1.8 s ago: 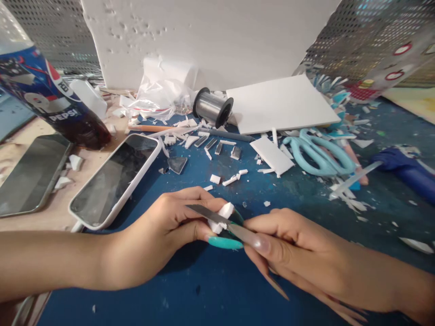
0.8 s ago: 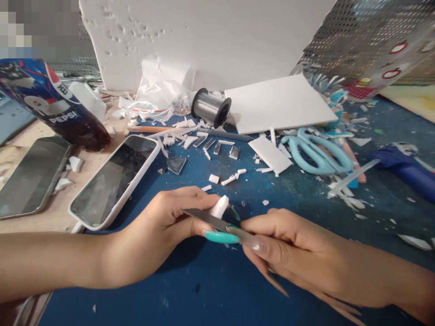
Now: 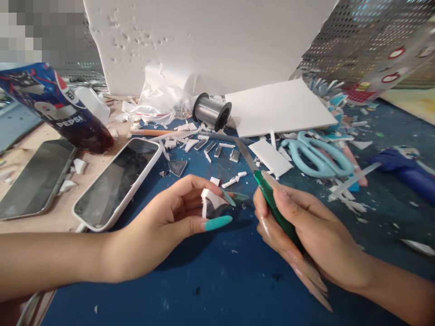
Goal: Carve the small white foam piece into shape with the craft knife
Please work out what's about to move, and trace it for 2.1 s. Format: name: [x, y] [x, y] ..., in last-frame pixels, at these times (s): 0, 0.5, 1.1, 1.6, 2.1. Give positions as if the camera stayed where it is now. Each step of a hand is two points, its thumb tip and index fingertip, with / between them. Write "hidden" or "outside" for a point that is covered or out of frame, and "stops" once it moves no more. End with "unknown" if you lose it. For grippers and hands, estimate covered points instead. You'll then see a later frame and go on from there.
green-handled craft knife: [264, 186] [265, 181] [265, 180] [263, 180] [247, 201]
small white foam piece with a dark face: [214, 204] [217, 206] [211, 218] stops
left hand: [215, 218]/[223, 199] [211, 221]/[222, 197] [206, 235]/[216, 189] [209, 227]/[208, 183] outside/[225, 241]
right hand: [269, 182]/[262, 220] [269, 182]/[258, 213] [268, 179]/[256, 209] [268, 180]/[255, 214] [259, 217]/[230, 187]

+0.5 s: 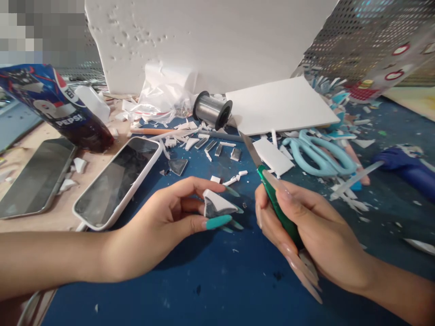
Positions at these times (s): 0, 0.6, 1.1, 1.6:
green-handled craft knife: [266, 179] [266, 179] [264, 179] [248, 199]
small white foam piece with a dark face: [217, 205] [211, 217] stops
left hand: [211, 220]/[223, 196] [206, 234]/[216, 187] [210, 226]/[208, 182] outside/[225, 240]
right hand: [270, 181]/[259, 212] [269, 178]/[257, 208] [269, 179]/[256, 213] [260, 216]/[230, 186]

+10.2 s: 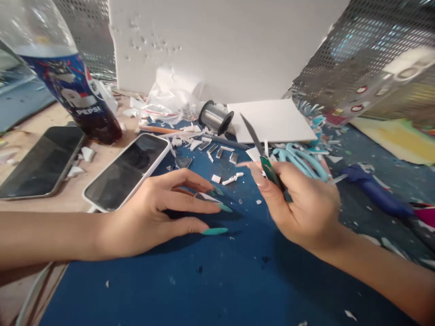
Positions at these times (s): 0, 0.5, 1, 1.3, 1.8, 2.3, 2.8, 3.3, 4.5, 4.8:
green-handled craft knife: [266, 165] [265, 177] [252, 177] [250, 186] [246, 190] [244, 189] [251, 185] [234, 193] [236, 205] [235, 207]
small white foam piece with a dark face: [207, 198] [211, 188] [208, 200] [213, 204] [204, 210] [203, 197] [202, 198] [204, 203] [210, 203] [211, 204]
left hand: [203, 214]/[219, 213] [217, 186]/[226, 177] [223, 192]/[226, 165] [235, 212]/[226, 201] [225, 222]/[230, 218] [214, 209]/[228, 175] [212, 207]/[218, 180] [222, 221]/[215, 190] [214, 211]/[214, 188] [210, 208]/[216, 185]
right hand: [259, 176]/[253, 167] [235, 199]/[240, 189] [227, 204]/[248, 194] [224, 206]/[248, 200] [232, 202]/[242, 197] [236, 200]/[236, 212] [248, 198]/[225, 197] [227, 207]/[225, 219] [244, 208]/[238, 208] [244, 207]/[239, 209]

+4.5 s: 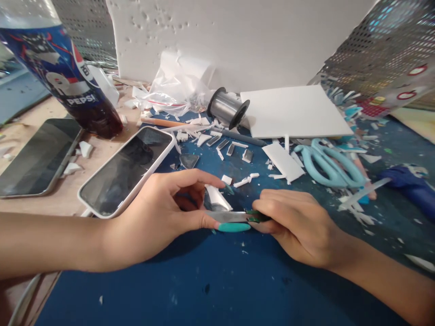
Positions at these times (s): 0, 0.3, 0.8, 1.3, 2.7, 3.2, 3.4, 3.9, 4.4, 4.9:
green-handled craft knife: [251, 216] [251, 218] [251, 220] [247, 223] [251, 223] [265, 221] [261, 223] [258, 223] [255, 226] [255, 226]
small white foam piece with a dark face: [216, 200] [216, 201] [217, 202] [217, 207] [222, 212] [221, 208] [221, 208] [220, 208] [221, 212] [221, 212]
left hand: [225, 222]/[224, 194] [220, 218]/[227, 191] [219, 215]/[231, 186] [215, 213]/[234, 194] [226, 228]/[232, 206] [228, 232]/[230, 199] [226, 228]/[230, 197] [223, 221]/[232, 194] [219, 220]/[235, 203] [224, 222]/[231, 209]
right hand: [262, 222]/[254, 219] [263, 221]/[254, 220] [261, 220]/[256, 223] [257, 223]/[252, 227] [258, 222]/[256, 231] [275, 218]/[271, 231] [266, 218]/[266, 230] [264, 216]/[263, 231] [258, 214]/[263, 235] [261, 213]/[267, 237]

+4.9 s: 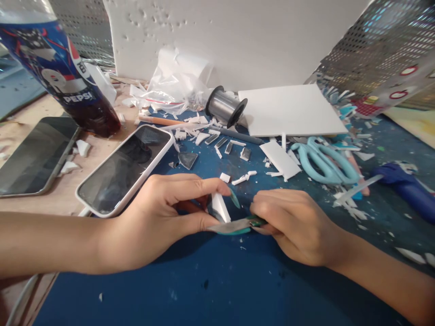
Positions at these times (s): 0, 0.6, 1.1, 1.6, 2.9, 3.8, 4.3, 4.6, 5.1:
green-handled craft knife: [253, 222] [248, 222] [246, 223] [253, 220] [253, 228] [247, 229] [249, 229] [249, 234] [247, 242]
small white foam piece with a dark face: [219, 208] [220, 210] [220, 213] [222, 211] [225, 226] [225, 224] [225, 223] [226, 234] [229, 247]
left hand: [222, 219]/[229, 206] [222, 219]/[226, 213] [227, 228]/[227, 212] [228, 227]/[227, 205] [221, 229]/[236, 209] [236, 257]/[238, 188] [231, 238]/[233, 195] [229, 246]/[239, 203] [231, 253]/[243, 208]
right hand: [258, 210]/[264, 232] [254, 211]/[256, 231] [251, 210]/[253, 232] [256, 210]/[258, 228] [256, 214]/[258, 233] [252, 217]/[253, 235] [252, 217]/[252, 234] [250, 224]/[252, 242] [244, 227]/[250, 244]

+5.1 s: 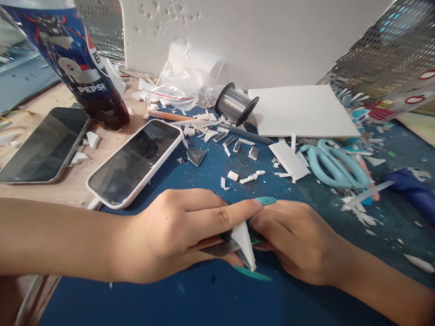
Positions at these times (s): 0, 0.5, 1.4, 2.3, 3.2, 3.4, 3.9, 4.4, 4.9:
green-handled craft knife: [256, 241] [255, 240] [261, 230] [267, 201] [290, 189] [294, 194] [280, 199] [281, 198] [291, 197]
small white foam piece with a dark face: [242, 244] [243, 246] [243, 223] [232, 208] [245, 210] [245, 209] [236, 206] [240, 219] [236, 210]
left hand: [245, 250]/[256, 207] [245, 257]/[257, 210] [253, 247]/[248, 197] [244, 239]/[244, 187] [242, 228]/[256, 177] [238, 221]/[259, 179] [243, 229]/[234, 190] [245, 232]/[247, 195] [233, 213]/[243, 193]
right hand: [254, 226]/[258, 244] [253, 227]/[255, 242] [266, 225]/[259, 236] [254, 223]/[240, 229] [270, 206]/[243, 193] [272, 218]/[250, 208] [259, 214]/[248, 221] [267, 223]/[252, 227] [298, 207]/[272, 229]

